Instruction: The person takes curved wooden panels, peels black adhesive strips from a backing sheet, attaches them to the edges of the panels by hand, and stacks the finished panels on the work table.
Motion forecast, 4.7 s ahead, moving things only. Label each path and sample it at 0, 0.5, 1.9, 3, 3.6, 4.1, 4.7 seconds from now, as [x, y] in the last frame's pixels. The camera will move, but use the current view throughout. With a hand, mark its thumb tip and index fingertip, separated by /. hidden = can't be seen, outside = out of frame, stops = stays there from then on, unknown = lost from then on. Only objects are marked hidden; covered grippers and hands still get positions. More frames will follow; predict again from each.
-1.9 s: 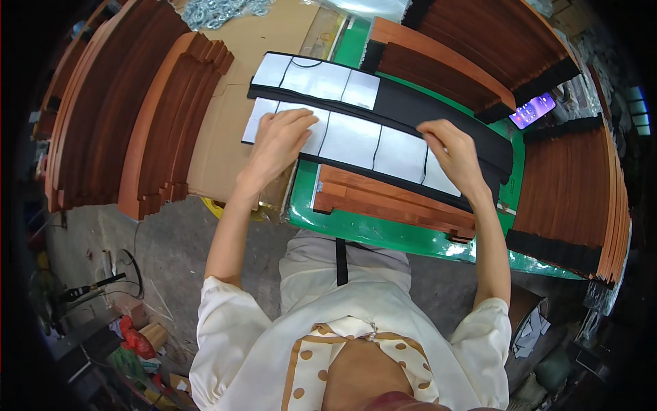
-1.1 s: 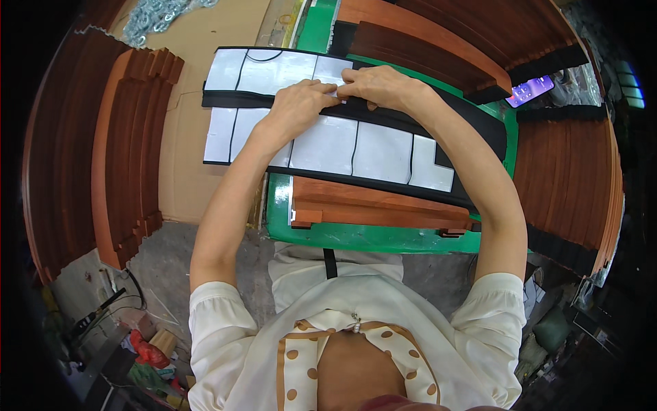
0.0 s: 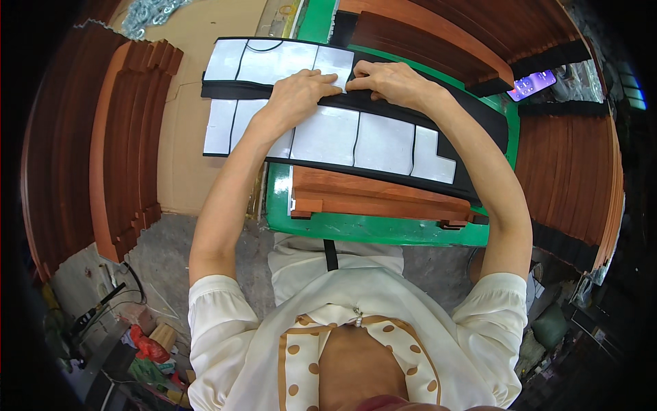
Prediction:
black adhesive strip: [360, 90] [386, 77] [347, 266] [319, 200] stops
left hand: [313, 92]/[336, 88] [317, 85]/[335, 78] [335, 265]/[335, 268] [305, 205]/[300, 186] [307, 205]/[303, 186] stops
right hand: [372, 90]/[348, 85] [384, 82]/[385, 77] [383, 257]/[384, 231] [329, 211]/[326, 195] [327, 208]/[323, 191] [327, 208]/[323, 193] [335, 206]/[334, 189]

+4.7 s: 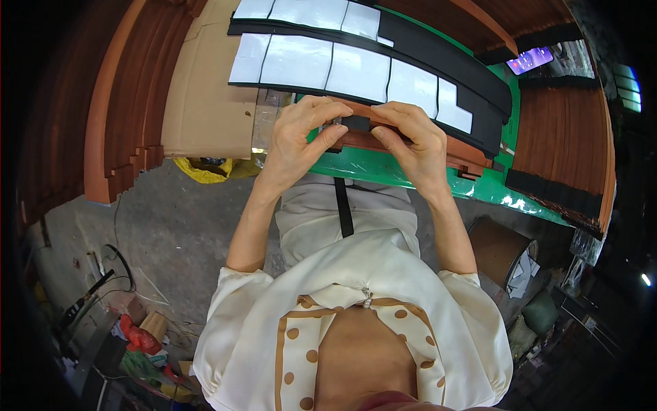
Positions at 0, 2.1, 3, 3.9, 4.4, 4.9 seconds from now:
curved wooden panel: [411, 140] [400, 136] [425, 145] stops
curved wooden panel: [107, 87] [107, 87] [110, 71] [439, 155] [433, 141] [434, 143]
black adhesive strip: [356, 123] [320, 153] hidden hidden hidden hidden
left hand: [342, 130]/[344, 112] [309, 146]/[305, 124] [115, 164]/[81, 163] [363, 163]/[355, 139] [365, 132]/[350, 92] [437, 120]/[444, 122]
right hand: [374, 133]/[374, 113] [480, 175]/[484, 163] [491, 165]/[489, 160] [458, 165]/[469, 150] [459, 155]/[468, 131] [456, 113]/[460, 107]

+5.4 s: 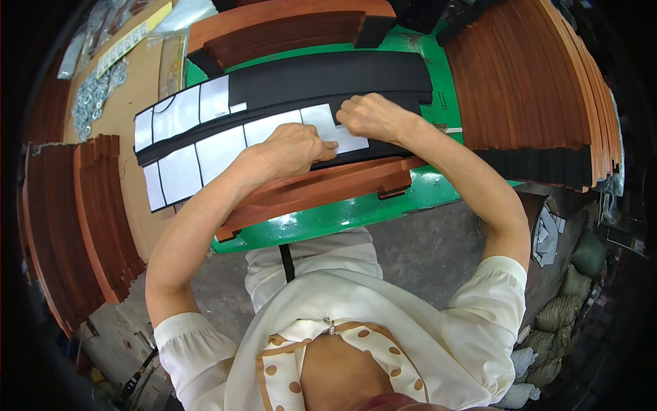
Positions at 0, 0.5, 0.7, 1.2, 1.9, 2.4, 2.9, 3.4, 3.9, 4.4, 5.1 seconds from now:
curved wooden panel: [323, 185] [323, 185] [323, 185] [323, 185] [317, 188] [315, 188] [316, 187] [318, 185] [318, 186] [315, 184] [317, 172]
black adhesive strip: [339, 118] [353, 112] [364, 136] [430, 159] [409, 163] [408, 162] [407, 163] [416, 162] [419, 160] [418, 160] [432, 159]
left hand: [309, 158]/[329, 154] [341, 113]/[328, 116] [354, 137]/[338, 138] [401, 179]/[406, 150] [396, 172]/[391, 157] [398, 173]/[390, 158] [397, 173]/[394, 156] [398, 173]/[396, 159] [398, 172]/[404, 162] [396, 171]/[407, 162] [402, 177]/[419, 165]
right hand: [351, 123]/[353, 120] [368, 110]/[367, 108] [373, 137]/[375, 131] [436, 168]/[439, 153] [418, 168]/[419, 155] [416, 167]/[416, 154] [416, 167]/[415, 154] [427, 166]/[427, 148] [429, 162]/[430, 149] [429, 163]/[430, 151] [440, 142]/[439, 131]

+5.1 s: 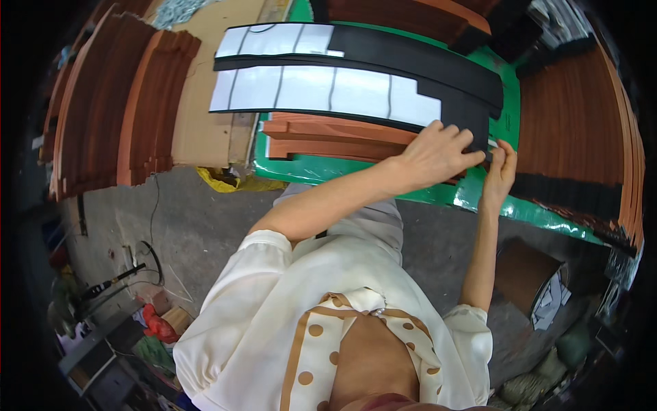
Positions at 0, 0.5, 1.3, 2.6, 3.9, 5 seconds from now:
curved wooden panel: [380, 137] [374, 139] [364, 147] [364, 147] [355, 141] [368, 141]
black adhesive strip: hidden hidden [342, 52] [273, 116] [286, 129] [282, 127]
left hand: [460, 162]/[477, 157] [261, 129]/[264, 112] [311, 66]/[326, 64] [267, 128]/[262, 102] [280, 142]/[277, 124] [281, 132]/[271, 129]
right hand: [496, 149]/[497, 141] [508, 143]/[511, 135] [348, 58]/[348, 56] [289, 124]/[277, 106] [297, 139]/[291, 123] [379, 128]/[381, 113]

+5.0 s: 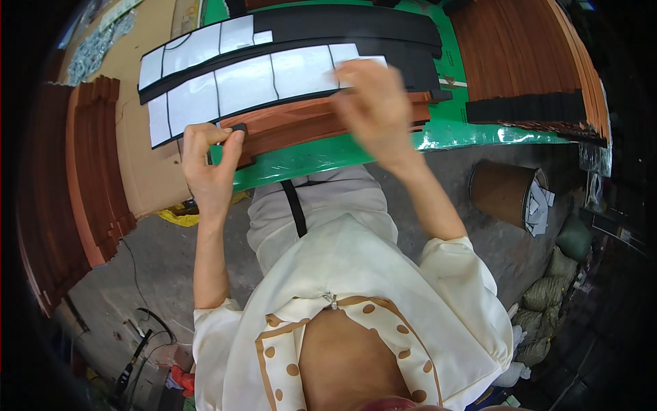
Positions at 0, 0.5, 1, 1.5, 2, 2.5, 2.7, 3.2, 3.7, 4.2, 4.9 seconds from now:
curved wooden panel: [328, 115] [336, 108] [321, 115] [310, 109] stops
curved wooden panel: [78, 170] [78, 170] [78, 170] [75, 167] [86, 164] [337, 118] [322, 115] [316, 123] [307, 121] stops
black adhesive strip: [238, 129] [235, 157] hidden hidden hidden hidden hidden hidden hidden hidden hidden
black adhesive strip: hidden hidden hidden hidden hidden hidden hidden [248, 20] [260, 27] [261, 27] [244, 59]
left hand: [238, 136]/[227, 136] [215, 137]/[219, 130] [227, 155]/[220, 142] [95, 215]/[76, 220] [113, 215]/[93, 207] [269, 162]/[261, 128] [256, 161]/[249, 121] [216, 157]/[221, 93] [265, 63]/[267, 50] [267, 63]/[268, 54] [241, 72]/[236, 59]
right hand: [341, 98]/[340, 81] [454, 93]/[445, 85] [431, 108]/[432, 95] [459, 101]/[461, 88] [422, 95]/[420, 81] [374, 111]/[365, 97] [369, 113]/[361, 94] [375, 119]/[362, 88] [278, 31]/[276, 28] [275, 32]/[274, 29] [265, 66]/[259, 50]

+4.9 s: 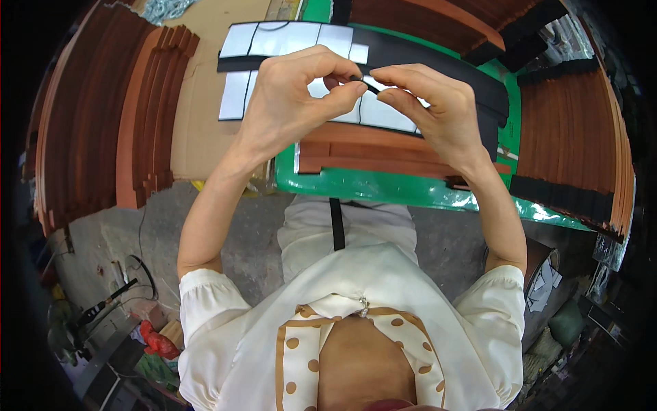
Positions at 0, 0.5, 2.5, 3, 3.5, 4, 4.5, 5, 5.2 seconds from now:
curved wooden panel: [392, 156] [392, 156] [388, 152] [413, 156] [421, 158] stops
black adhesive strip: [370, 86] [333, 149] [303, 156] [317, 151] hidden hidden hidden [366, 157] [366, 157]
black adhesive strip: hidden hidden hidden [452, 104] [452, 104] [440, 102] [489, 99] [531, 159] [523, 167]
left hand: [354, 92]/[352, 78] [291, 163]/[289, 118] [310, 158]/[308, 136] [301, 158]/[316, 145] [372, 117]/[387, 102] [410, 137]/[417, 138] [469, 95]/[460, 89] [518, 160]/[519, 141] [492, 173]/[501, 148]
right hand: [378, 97]/[379, 80] [354, 150]/[353, 132] [339, 155]/[337, 136] [335, 159]/[334, 143] [469, 107]/[468, 99] [448, 112]/[453, 111] [493, 109]/[493, 106] [519, 164]/[529, 151] [514, 172]/[522, 160]

